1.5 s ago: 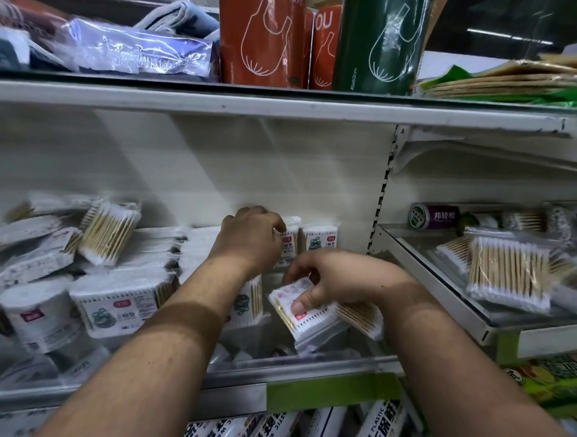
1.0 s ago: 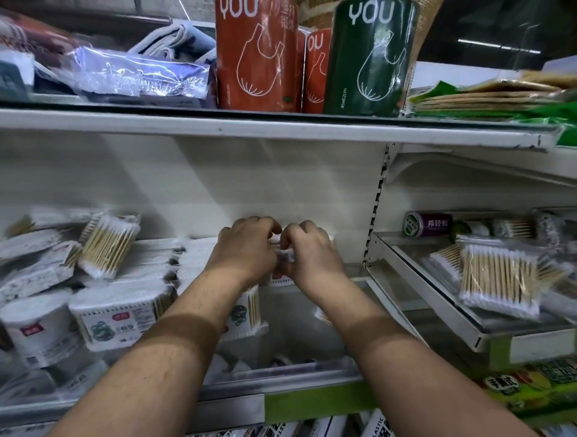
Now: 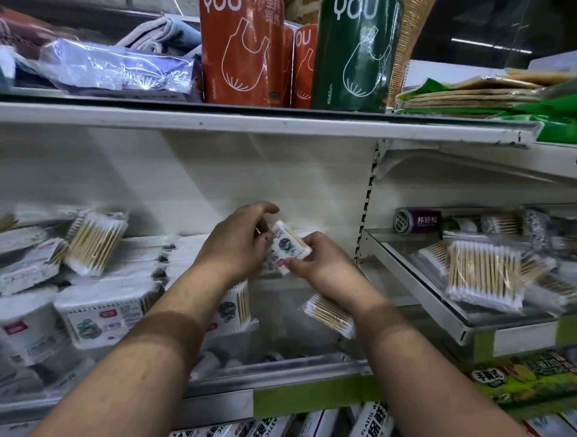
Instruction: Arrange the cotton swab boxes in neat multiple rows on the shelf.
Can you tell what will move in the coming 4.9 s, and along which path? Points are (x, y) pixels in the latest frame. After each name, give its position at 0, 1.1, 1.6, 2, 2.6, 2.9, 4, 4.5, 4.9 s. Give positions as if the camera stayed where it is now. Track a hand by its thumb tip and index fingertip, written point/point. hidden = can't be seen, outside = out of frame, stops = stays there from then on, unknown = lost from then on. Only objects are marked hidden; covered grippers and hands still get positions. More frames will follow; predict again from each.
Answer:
small cotton swab pack: (288, 246) (343, 251) (334, 249) (344, 245) stops
small cotton swab pack: (330, 315) (330, 315) (345, 314) (327, 303) (330, 268) (316, 250) (323, 247) (306, 251) (306, 251)
small cotton swab pack: (485, 274) (485, 274) (485, 274) (485, 274) (485, 274) (485, 274) (485, 274) (493, 263) (500, 253)
left hand: (271, 228)/(280, 207) (333, 248)/(325, 253) (354, 301)/(344, 287) (342, 289)/(326, 275) (331, 275)/(324, 243) (305, 235)/(304, 228) (326, 246)/(339, 227) (447, 246)/(449, 237) (509, 251)/(501, 228)
right hand: (283, 259)/(291, 245) (354, 244)/(342, 215) (348, 262)/(331, 217) (339, 258)/(333, 254) (366, 249)/(343, 270) (327, 259)/(327, 266) (328, 270)/(324, 266) (465, 251)/(454, 234) (518, 264)/(517, 237)

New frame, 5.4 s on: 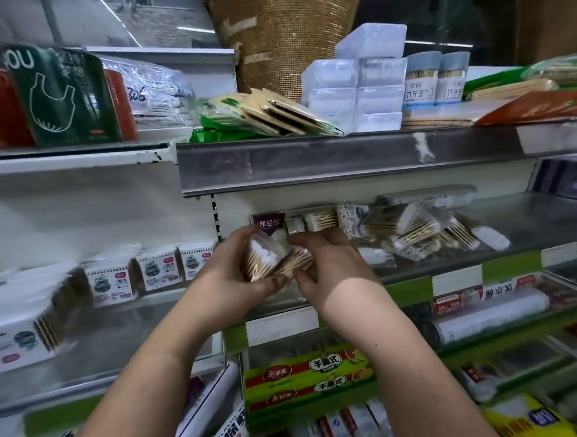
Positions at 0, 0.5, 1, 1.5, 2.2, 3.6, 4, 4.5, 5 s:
small cotton swab pack: (262, 257) (213, 256) (96, 268) (26, 261) (108, 277) (113, 268) (97, 270) (90, 266) (64, 266)
small cotton swab pack: hidden (238, 243) (150, 246) (84, 245) (145, 270) (172, 268) (175, 270) (165, 283) (168, 280)
small cotton swab pack: (295, 261) (269, 254) (161, 267) (35, 280) (148, 263) (118, 256) stops
left hand: (286, 278)/(263, 221) (240, 258)/(234, 228) (153, 281)/(165, 250) (79, 259)/(85, 246) (144, 281)/(128, 256) (124, 282)/(116, 255) (120, 281)/(97, 251) (114, 280)/(93, 260) (106, 275)/(74, 262)
right hand: (295, 267)/(285, 234) (277, 245)/(266, 222) (174, 236)/(192, 205) (114, 298)/(93, 248) (167, 278)/(201, 243) (145, 273)/(154, 270) (146, 281)/(163, 261) (162, 274)/(172, 254) (171, 284)/(179, 258)

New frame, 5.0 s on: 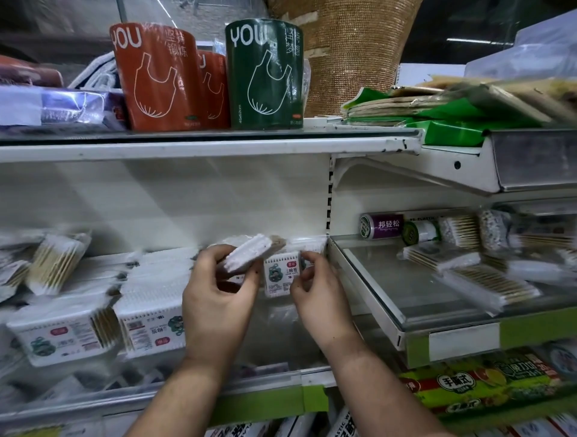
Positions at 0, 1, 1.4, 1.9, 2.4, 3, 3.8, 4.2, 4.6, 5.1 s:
small cotton swab pack: (245, 254) (267, 249) (269, 259) (264, 254) (265, 286) (228, 265) (225, 277) stops
small cotton swab pack: (282, 274) hidden hidden hidden hidden hidden hidden (269, 270) stops
small cotton swab pack: (491, 287) (491, 287) (491, 287) (491, 287) (491, 287) (491, 287) (491, 287) (489, 290) (487, 293) (476, 288)
small cotton swab pack: (538, 269) (538, 269) (538, 269) (538, 269) (538, 269) (538, 269) (538, 269) (538, 269) (522, 270) (525, 273)
left hand: (260, 265)/(244, 250) (269, 261)/(256, 276) (272, 276)/(246, 231) (251, 257)/(230, 249) (259, 279)/(260, 267) (241, 296)/(247, 287) (303, 268)/(308, 271) (399, 263)/(421, 260) (566, 318)/(543, 272) (539, 305)/(535, 276)
right hand: (296, 279)/(301, 253) (281, 258)/(281, 255) (284, 261)/(288, 246) (275, 271)/(288, 253) (268, 285)/(269, 264) (259, 265)/(243, 258) (304, 251)/(293, 231) (428, 246)/(400, 236) (561, 268)/(554, 252) (570, 277)/(553, 257)

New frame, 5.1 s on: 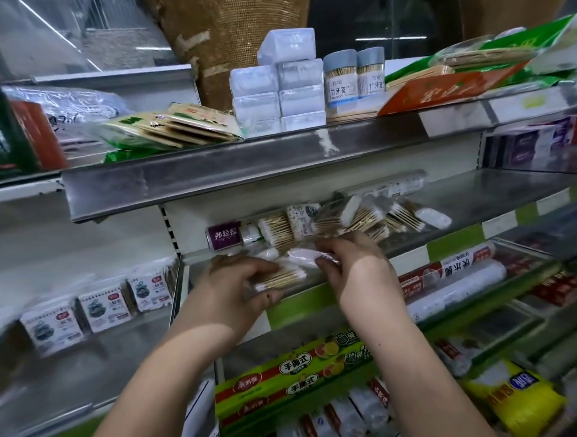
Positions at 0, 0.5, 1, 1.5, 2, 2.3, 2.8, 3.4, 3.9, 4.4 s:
small cotton swab pack: (277, 279) (281, 263) (122, 306) outside outside outside outside (97, 337) (111, 318) (99, 312)
small cotton swab pack: (311, 257) (302, 232) (155, 260) (32, 318) (55, 341) (84, 342) (93, 328) (154, 316) (159, 299) (151, 306)
left hand: (282, 288)/(285, 263) (261, 256)/(269, 249) (49, 289)/(84, 291) outside outside outside outside (73, 326)/(83, 306) (80, 326)/(89, 301) (101, 331)/(102, 331)
right hand: (319, 255)/(314, 240) (315, 242)/(319, 232) (133, 271)/(148, 267) outside outside/(10, 361) (32, 377)/(65, 327) (60, 353)/(59, 294) (127, 279)/(113, 280) (137, 264)/(122, 263) (127, 302)/(114, 310)

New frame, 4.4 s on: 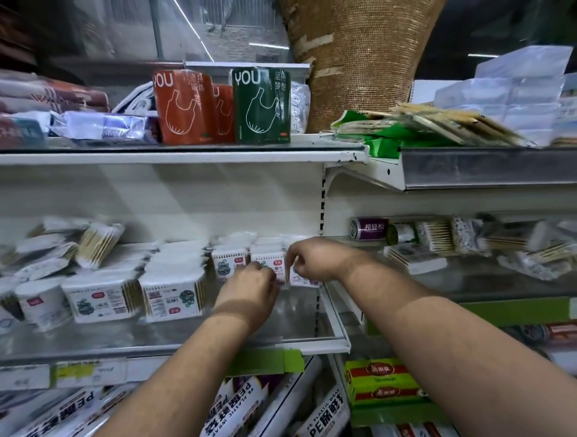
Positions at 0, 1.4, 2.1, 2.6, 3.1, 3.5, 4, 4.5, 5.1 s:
small cotton swab pack: (47, 263) hidden (101, 237) (167, 229) (164, 229) (120, 226) (60, 226) (66, 230) (174, 238)
small cotton swab pack: (98, 244) (98, 244) (128, 226) (182, 208) (192, 196) (142, 209) (98, 231) (134, 235) (233, 250)
left hand: (277, 281)/(270, 281) (61, 266)/(54, 243) (103, 244)/(100, 225) (160, 225)/(165, 199) (166, 221)/(156, 212) (100, 210)/(104, 215) (53, 242)/(44, 224) (50, 235)/(40, 219) (163, 236)/(158, 222)
right hand: (300, 264)/(285, 267) (105, 243)/(98, 226) (109, 219)/(112, 216) (173, 208)/(165, 197) (193, 200)/(198, 171) (146, 214)/(124, 198) (78, 235)/(110, 202) (117, 238)/(137, 211) (226, 253)/(231, 232)

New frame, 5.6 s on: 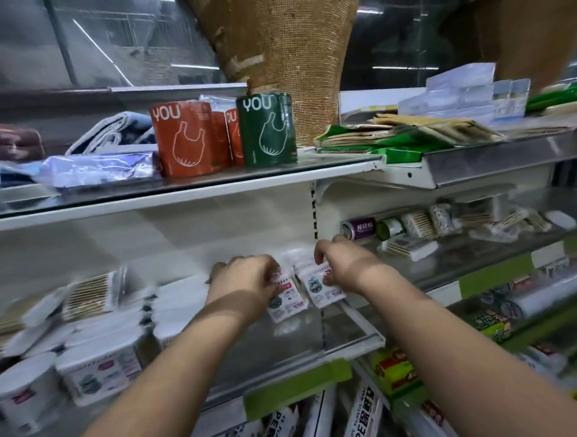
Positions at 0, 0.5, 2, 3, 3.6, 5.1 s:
small cotton swab pack: (284, 296) (296, 290) (293, 289) (293, 289) (293, 289) hidden
small cotton swab pack: (32, 309) (32, 309) (32, 309) (70, 281) (137, 239) (289, 290)
small cotton swab pack: (93, 295) (93, 295) (93, 295) (76, 291) (155, 235) (323, 277)
left hand: (285, 278)/(274, 266) (287, 288)/(287, 264) (140, 281)/(150, 269) (45, 298)/(48, 271) (119, 256)/(123, 228) (290, 283)/(278, 263)
right hand: (326, 277)/(318, 261) (332, 267)/(320, 256) (163, 274)/(159, 271) (67, 299)/(68, 260) (148, 246)/(147, 221) (321, 271)/(317, 254)

